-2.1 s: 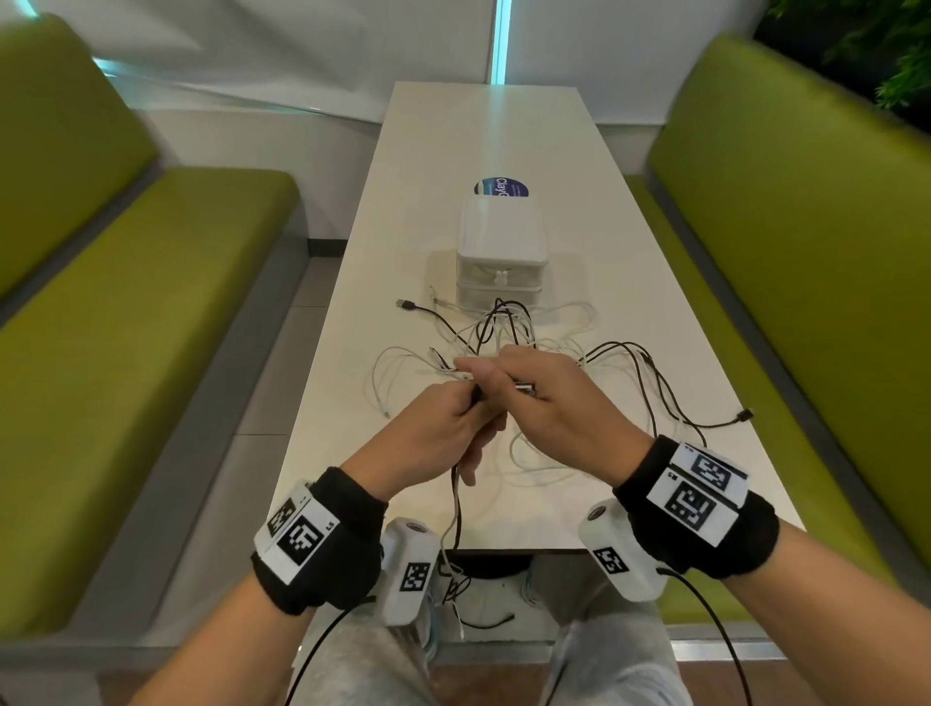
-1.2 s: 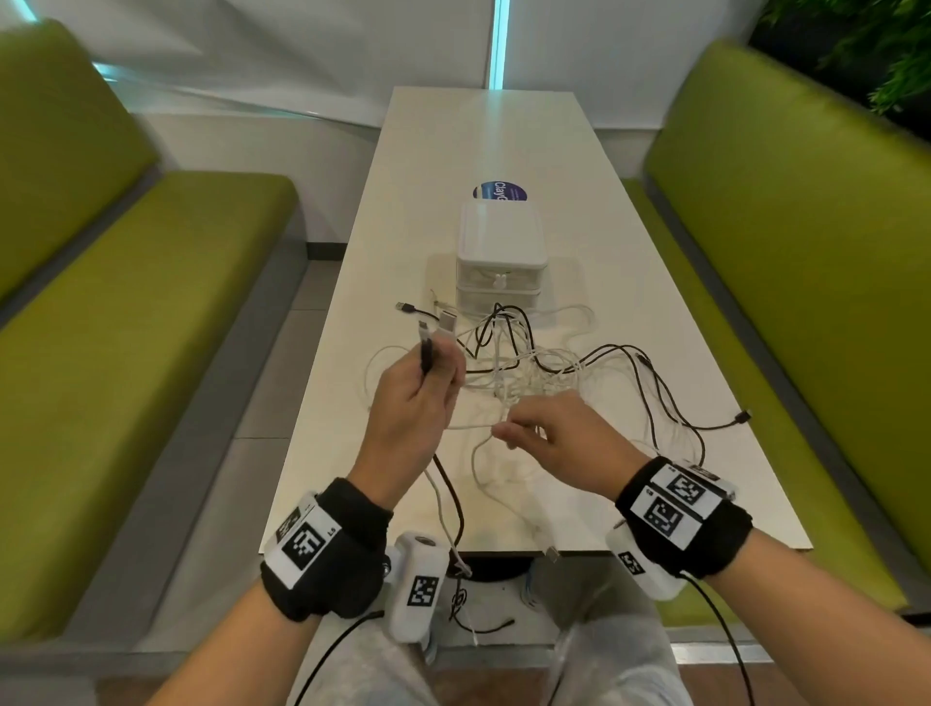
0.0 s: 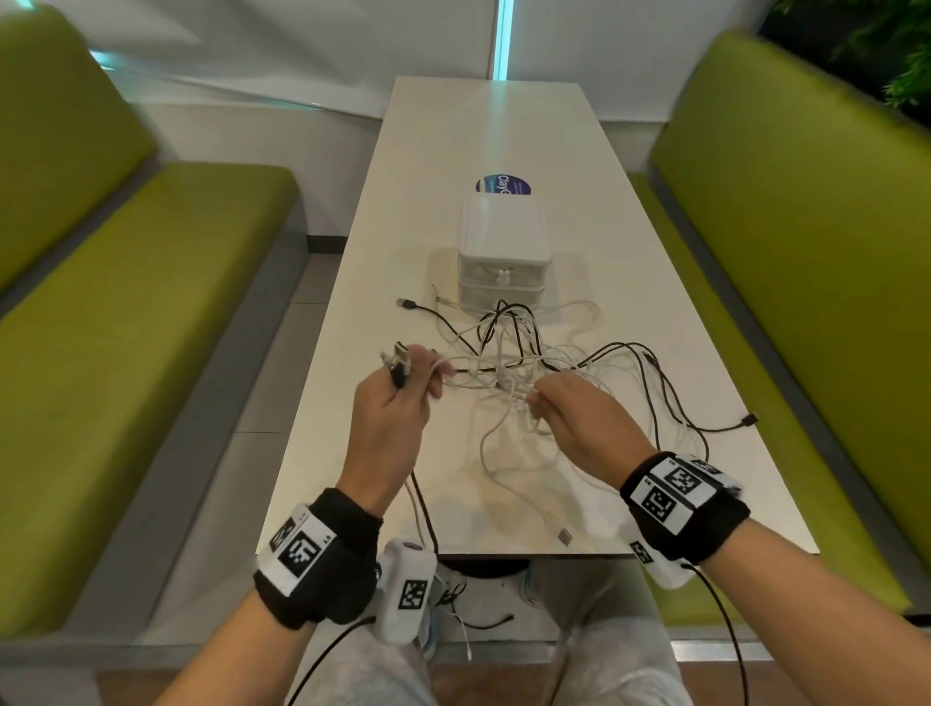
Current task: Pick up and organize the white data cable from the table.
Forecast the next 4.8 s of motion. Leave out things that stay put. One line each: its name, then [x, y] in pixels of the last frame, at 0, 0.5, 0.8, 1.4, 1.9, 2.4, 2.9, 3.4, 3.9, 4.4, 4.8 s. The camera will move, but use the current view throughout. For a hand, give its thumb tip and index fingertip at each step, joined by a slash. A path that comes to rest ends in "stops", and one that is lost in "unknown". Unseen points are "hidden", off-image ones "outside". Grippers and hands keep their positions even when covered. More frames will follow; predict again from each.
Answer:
bundle of black and white cables: [399, 373] [499, 418] [443, 400] [501, 421] [432, 394] [444, 392] [462, 432] [446, 414] [424, 400] [421, 387] [448, 388]
white data cable: [502, 408] [514, 411] [507, 414] [516, 414] [514, 425] [520, 440] [522, 445] [492, 453] [510, 434] [510, 481] [513, 483]
left hand: [419, 342]/[455, 370] [494, 414]/[512, 397] [464, 370]/[467, 411] [513, 415]/[533, 400] [455, 355]/[476, 386] [461, 359]/[496, 374] [493, 413]/[523, 440] [474, 401]/[502, 415] [448, 377]/[474, 409] [451, 367]/[481, 399] [480, 360]/[513, 423]
right hand: [533, 395]/[541, 418] [524, 415]/[511, 418] [533, 409]/[535, 433] [516, 413]/[508, 431] [532, 422]/[538, 446] [503, 473]/[506, 494] [524, 536]/[494, 501] [468, 523]/[463, 527] [517, 458]/[485, 471] [495, 561]/[499, 530] [464, 563]/[462, 559]

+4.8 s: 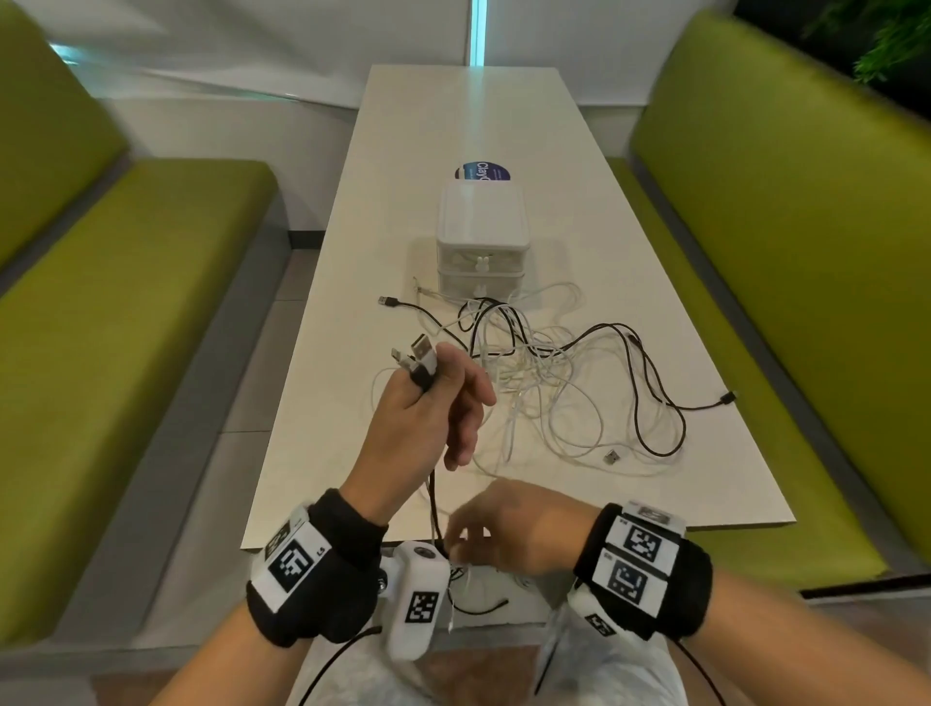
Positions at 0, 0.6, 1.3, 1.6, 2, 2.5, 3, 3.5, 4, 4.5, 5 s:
bundle of black and white cables: [420, 371] [474, 393] [473, 418] [449, 427] [394, 384] [469, 414] [363, 346] [321, 346] [354, 362] [463, 429] [390, 365]
white data cable: [495, 466] [529, 471] [500, 402] [488, 400] [444, 438] [496, 427] [472, 413] [433, 524] [503, 381] [496, 399] [469, 396]
left hand: [451, 342]/[487, 404] [511, 367]/[530, 425] [500, 403]/[509, 425] [490, 403]/[469, 458] [422, 358]/[421, 422] [488, 409]/[500, 403] [383, 324]/[420, 339] [342, 314]/[405, 350] [388, 337]/[436, 392] [460, 427]/[450, 454] [382, 359]/[395, 311]
right hand: [448, 546]/[447, 543] [546, 505]/[555, 496] [501, 425]/[499, 398] [441, 477]/[421, 459] [465, 441]/[450, 434] [489, 422]/[504, 452] [501, 423]/[543, 468] [484, 564]/[477, 567] [449, 447]/[439, 389] [468, 434]/[474, 442] [476, 415]/[494, 436]

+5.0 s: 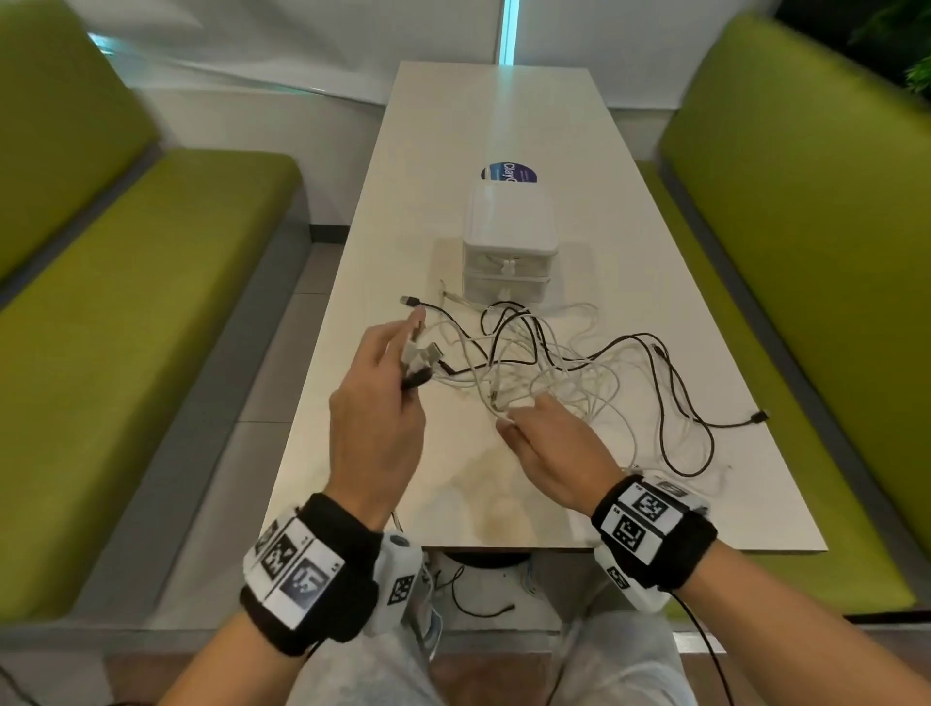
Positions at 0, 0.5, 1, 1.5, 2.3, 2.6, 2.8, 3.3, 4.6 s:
bundle of black and white cables: [417, 370] [481, 413] [466, 394] [494, 415] [491, 418] [483, 412] [449, 403] [427, 386] [430, 411]
white data cable: [502, 408] [519, 403] [522, 384] [517, 398] [512, 389] [512, 391] [502, 397] [487, 390] [515, 469]
left hand: [409, 363]/[425, 315] [477, 404]/[499, 424] [449, 367]/[463, 303] [484, 407]/[523, 410] [516, 423]/[510, 382] [495, 399]/[502, 409] [465, 392]/[489, 406] [442, 367]/[468, 377] [468, 392]/[456, 465]
right hand: [499, 423]/[516, 445] [504, 418]/[518, 448] [516, 390]/[526, 432] [490, 431]/[503, 455] [505, 398]/[518, 427] [495, 411]/[497, 428] [512, 399]/[508, 407] [514, 356]/[516, 373] [498, 527]/[492, 545]

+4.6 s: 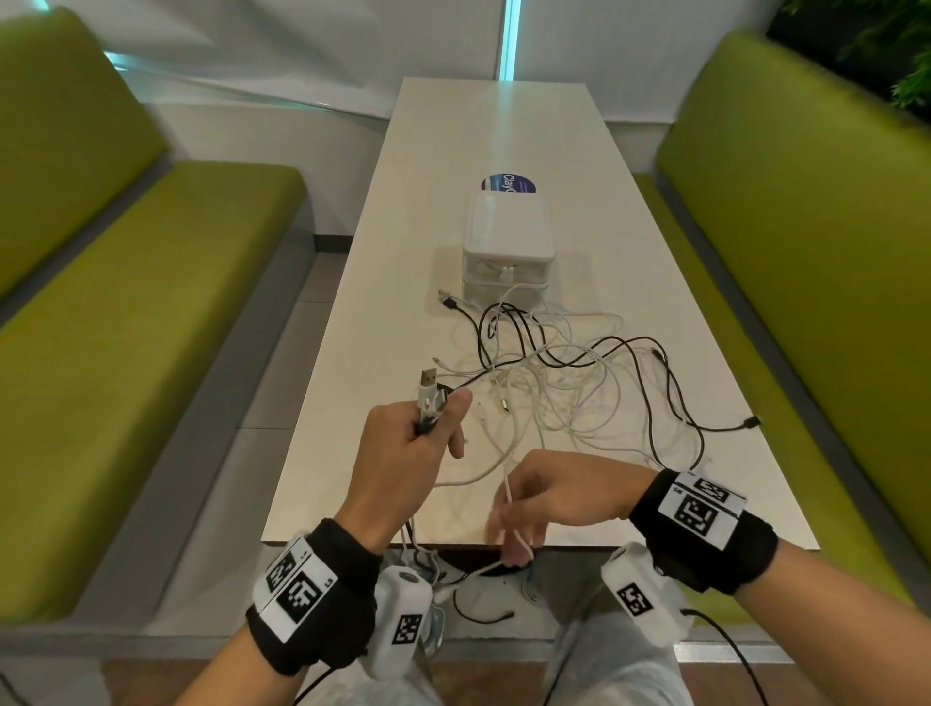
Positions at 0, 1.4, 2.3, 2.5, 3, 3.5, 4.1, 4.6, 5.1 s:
bundle of black and white cables: [429, 408] [422, 378] [435, 403] [405, 401] [518, 437] [447, 396] [378, 364] [517, 412] [433, 367]
white data cable: [509, 459] [509, 388] [496, 428] [502, 435] [540, 408] [528, 397] [509, 383] [529, 387] [509, 373]
left hand: [466, 389]/[454, 459] [447, 351]/[488, 396] [466, 376]/[499, 412] [434, 366]/[484, 422] [525, 436]/[504, 467] [460, 374]/[474, 335] [393, 354]/[418, 369] [495, 414]/[523, 390] [427, 368]/[450, 346]
right hand: [495, 521]/[489, 540] [503, 405]/[502, 409] [480, 455]/[480, 451] [502, 450]/[537, 471] [514, 445]/[534, 457] [525, 419]/[566, 448] [542, 393]/[563, 418] [525, 412]/[536, 428] [525, 382]/[545, 406]

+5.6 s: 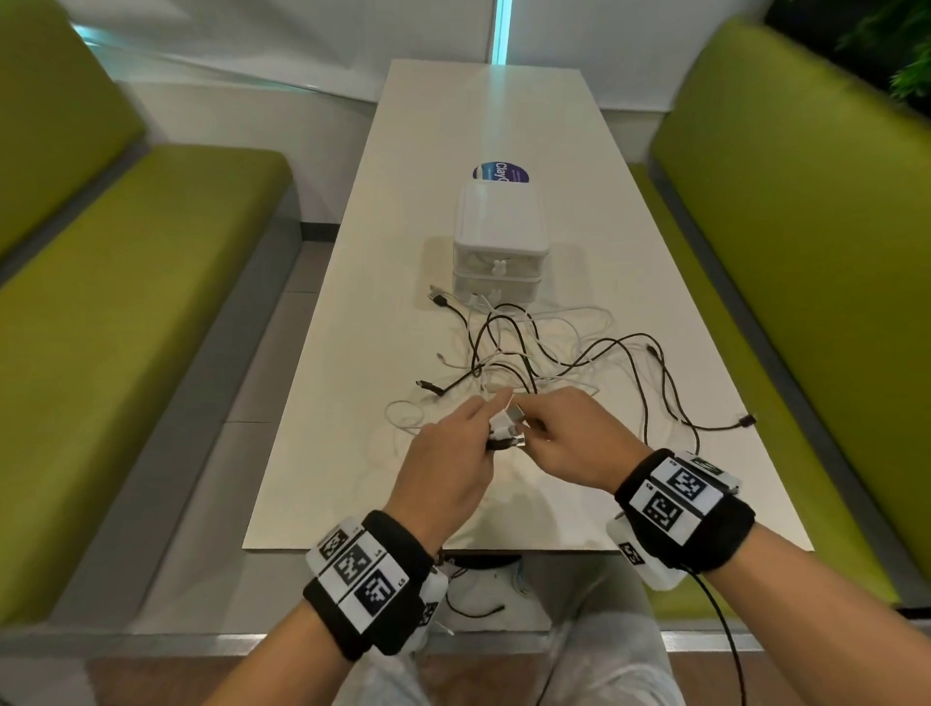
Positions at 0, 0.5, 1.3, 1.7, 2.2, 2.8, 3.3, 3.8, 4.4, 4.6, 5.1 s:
bundle of black and white cables: [503, 432] [388, 396] [479, 418] [394, 439] [391, 384] [412, 397] [425, 390] [414, 394] [394, 402] [394, 394] [370, 383]
white data cable: [512, 393] [491, 390] [495, 394] [494, 406] [483, 371] [508, 381] [524, 285] [526, 471] [498, 457] [507, 432] [483, 500]
left hand: [481, 438]/[517, 394] [428, 367]/[439, 398] [462, 412]/[471, 422] [433, 397]/[439, 440] [395, 384]/[419, 375] [418, 396]/[434, 402] [428, 389]/[445, 395] [432, 385]/[454, 404] [436, 371]/[474, 400] [431, 368]/[467, 413] [408, 358]/[444, 395]
right hand: [513, 425]/[523, 436] [513, 397]/[541, 421] [491, 417]/[509, 429] [504, 364]/[524, 388] [512, 357]/[525, 377] [537, 369]/[520, 366] [545, 306]/[550, 346] [514, 513]/[515, 521] [488, 430]/[491, 444] [488, 412]/[477, 412] [513, 532]/[509, 548]

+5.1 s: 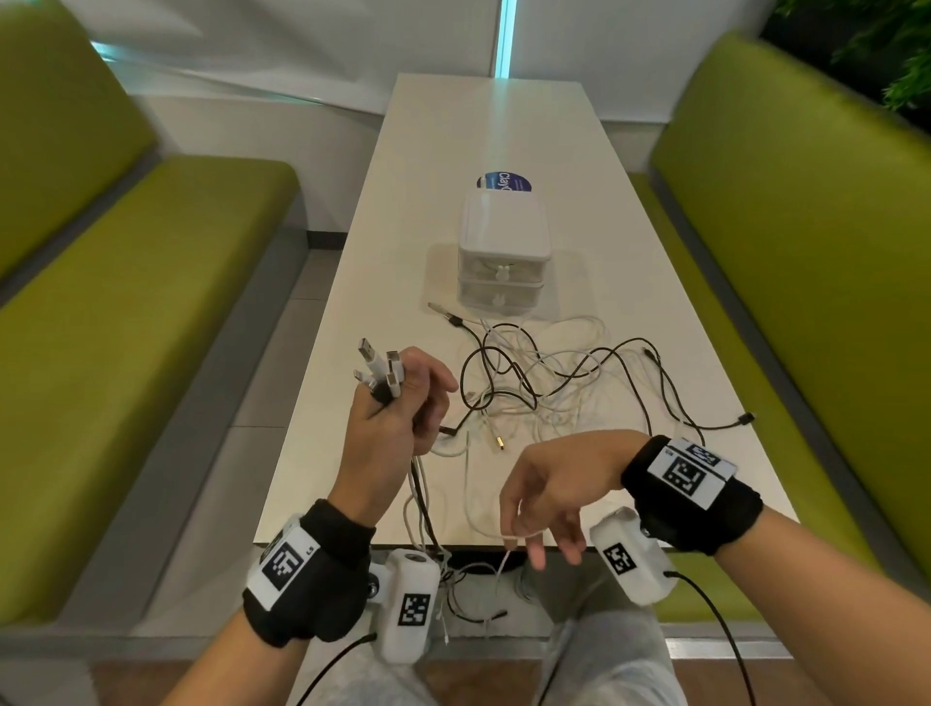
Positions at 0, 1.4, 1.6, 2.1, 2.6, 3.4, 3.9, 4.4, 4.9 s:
bundle of black and white cables: [381, 378] [467, 354] [456, 358] [411, 349] [420, 361] [370, 363] [391, 374] [444, 377] [342, 361]
white data cable: [487, 495] [514, 400] [519, 417] [508, 380] [515, 387] [457, 411] [477, 409] [487, 411] [488, 379]
black data cable: [577, 367] [572, 370] [565, 360] [552, 315] [558, 346] stops
left hand: [417, 355]/[451, 391] [463, 363]/[493, 361] [459, 361]/[488, 360] [440, 320]/[458, 350] [453, 321]/[472, 358] [397, 327]/[414, 369] [447, 362]/[464, 343] [480, 363]/[505, 375] [366, 323]/[398, 367]
right hand: [517, 526]/[513, 541] [504, 410]/[509, 413] [502, 461]/[504, 422] [529, 385]/[520, 357] [493, 412]/[492, 393] [468, 410]/[495, 421] [486, 406]/[518, 421] [488, 406]/[515, 425] [517, 394]/[536, 419]

